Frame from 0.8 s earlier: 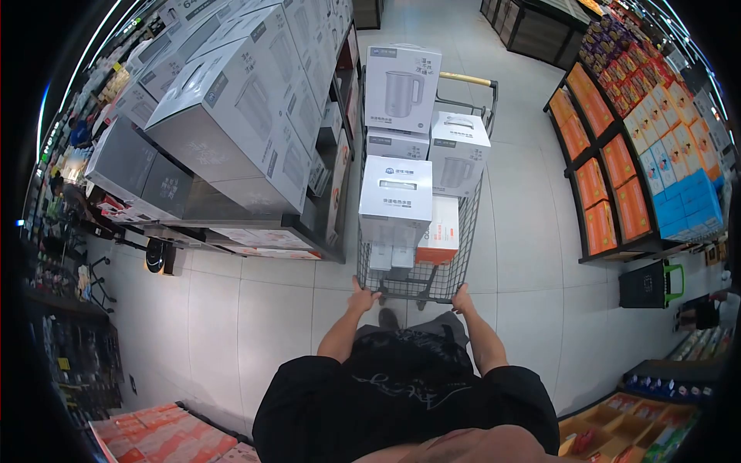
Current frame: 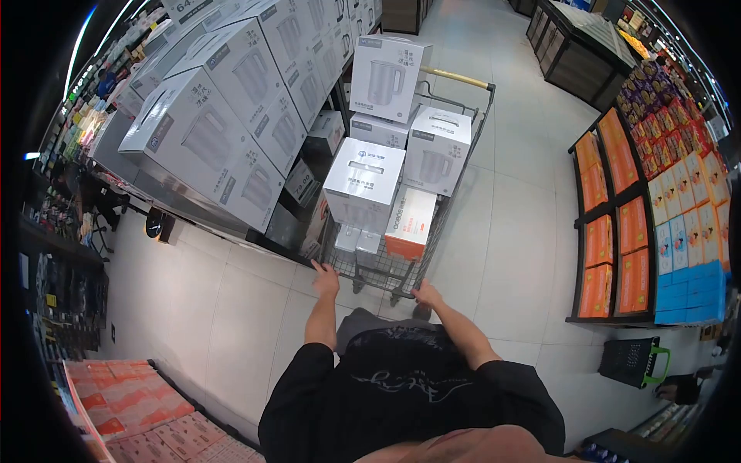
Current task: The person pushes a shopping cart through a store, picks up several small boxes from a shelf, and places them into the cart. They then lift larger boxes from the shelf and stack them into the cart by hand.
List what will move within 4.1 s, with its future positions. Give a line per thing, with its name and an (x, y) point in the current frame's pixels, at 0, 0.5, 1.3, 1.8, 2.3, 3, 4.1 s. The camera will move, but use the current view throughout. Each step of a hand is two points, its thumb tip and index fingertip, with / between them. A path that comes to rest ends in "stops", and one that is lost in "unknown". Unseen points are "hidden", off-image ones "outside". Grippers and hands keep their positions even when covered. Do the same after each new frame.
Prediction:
wire shopping cart with yellow handle: (399, 208) (375, 211) (360, 209) (352, 204) (388, 218) stops
white and grey electric kettle box: (195, 141) (195, 141) (195, 141) (195, 141) (195, 141) (130, 180) (109, 194)
left hand: (338, 272)/(323, 264) (322, 270)/(308, 262) (295, 277)/(288, 272) (262, 284)/(262, 283) (119, 239)/(119, 232) (122, 210)/(124, 206) (121, 225)/(117, 216)
right hand: (410, 290)/(420, 286) (395, 288)/(405, 284) (379, 291)/(389, 289) (366, 289)/(376, 294) (173, 229)/(177, 213) (139, 196)/(164, 162) (125, 220)/(141, 161)

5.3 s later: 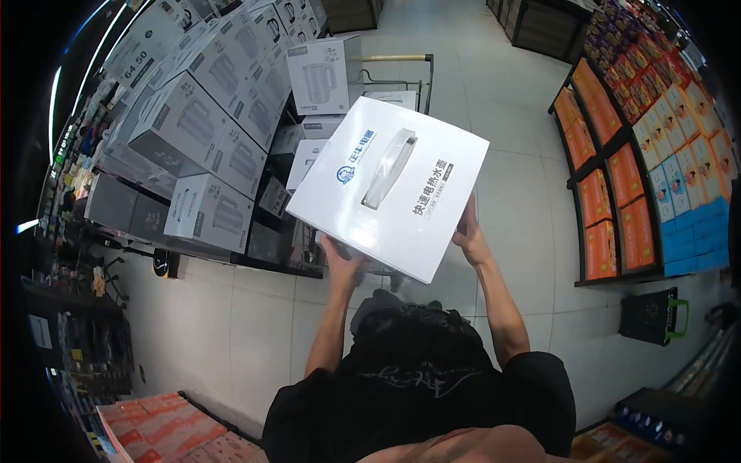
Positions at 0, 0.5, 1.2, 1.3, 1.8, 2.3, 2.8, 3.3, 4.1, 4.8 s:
wire shopping cart with yellow handle: (399, 87) (399, 87) (399, 87) (399, 87) (399, 87) (399, 87) (399, 87) (399, 87) (399, 87) (321, 132)
white and grey electric kettle box: (390, 189) (440, 184) (423, 68) (421, 65) (413, 64) stops
left hand: (364, 249)/(334, 227) (338, 218)/(316, 189) (389, 67)/(365, 61) (401, 58)/(378, 53) (435, 35)/(414, 33) (437, 32)/(417, 33) (428, 38)/(409, 44) (427, 57)/(409, 58) (406, 211)/(403, 228) (361, 249)/(352, 254)
right hand: (447, 236)/(467, 186) (437, 195)/(432, 190) (436, 44)/(428, 48) (442, 35)/(433, 39) (466, 18)/(452, 26) (469, 15)/(456, 26) (463, 18)/(450, 28) (456, 35)/(452, 45) (465, 175)/(466, 176) (431, 199)/(433, 200)

